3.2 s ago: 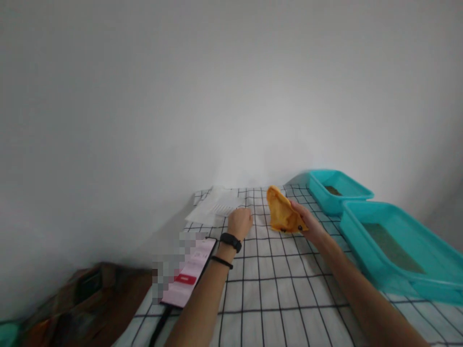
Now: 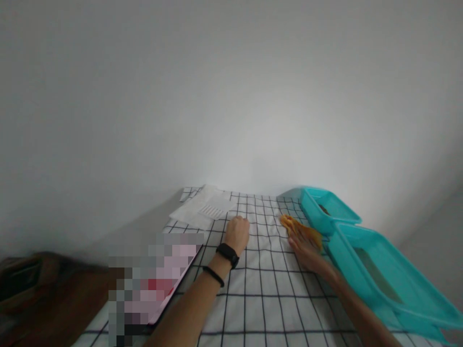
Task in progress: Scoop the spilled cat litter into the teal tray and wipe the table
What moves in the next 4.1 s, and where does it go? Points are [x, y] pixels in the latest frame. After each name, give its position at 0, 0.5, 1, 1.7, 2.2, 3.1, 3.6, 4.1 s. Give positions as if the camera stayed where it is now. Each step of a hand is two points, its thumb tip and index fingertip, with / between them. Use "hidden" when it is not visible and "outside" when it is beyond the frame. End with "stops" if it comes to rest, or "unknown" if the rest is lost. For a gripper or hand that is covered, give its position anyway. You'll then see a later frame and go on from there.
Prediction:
yellow cloth: [301, 230] hidden hidden [309, 235] [261, 272] [272, 251] [279, 218] [279, 221]

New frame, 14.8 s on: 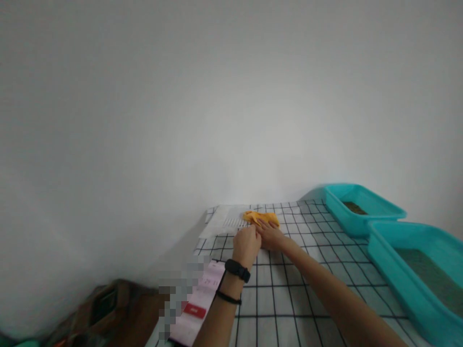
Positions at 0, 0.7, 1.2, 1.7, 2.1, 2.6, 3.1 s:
yellow cloth: [262, 219] [294, 225] [319, 231] stops
left hand: [255, 231]/[255, 234] [257, 235]/[258, 238] [268, 240]/[264, 241] [261, 237]/[261, 241] [267, 240]/[262, 242] stops

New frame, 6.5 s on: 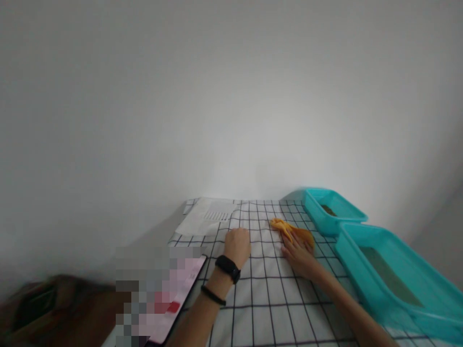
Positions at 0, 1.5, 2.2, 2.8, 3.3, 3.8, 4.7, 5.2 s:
yellow cloth: [292, 232] [283, 230] [221, 255] [211, 304] [244, 246] outside [268, 229] [311, 231]
left hand: [254, 242]/[249, 239] [261, 259]/[258, 247] [203, 336]/[222, 312] outside outside/[185, 337] [157, 346]/[181, 324] [219, 336]/[236, 317] [247, 281]/[245, 285]
right hand: [283, 249]/[278, 237] [279, 249]/[272, 236] [221, 282]/[209, 264] outside/[191, 330] [239, 273]/[227, 246] outside [261, 248]/[257, 231] [291, 241]/[295, 228]

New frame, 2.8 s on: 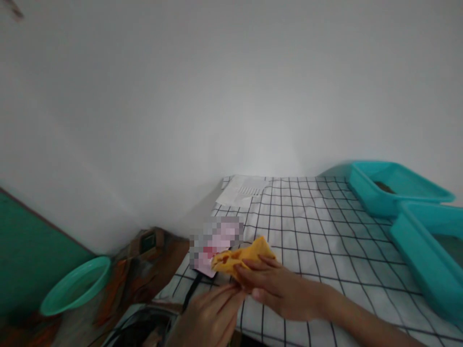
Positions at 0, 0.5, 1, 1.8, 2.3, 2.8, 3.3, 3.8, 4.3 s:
yellow cloth: [245, 258] [273, 217] [247, 306] [300, 204] [354, 209] [317, 199] [275, 188] [335, 185] [314, 217]
left hand: [224, 308]/[249, 299] [208, 290]/[226, 277] [207, 277]/[223, 267] [253, 283]/[267, 273] [277, 247]/[275, 250] [273, 208]/[270, 213] [266, 204]/[268, 208] [263, 202]/[265, 207] [276, 211]/[275, 212]
right hand: [249, 299]/[230, 273] [269, 239]/[257, 216] outside/[253, 310] [293, 221]/[288, 205] [327, 218]/[332, 205] [301, 212]/[299, 202] [268, 201]/[263, 191] [317, 194]/[320, 188] [308, 242]/[300, 222]

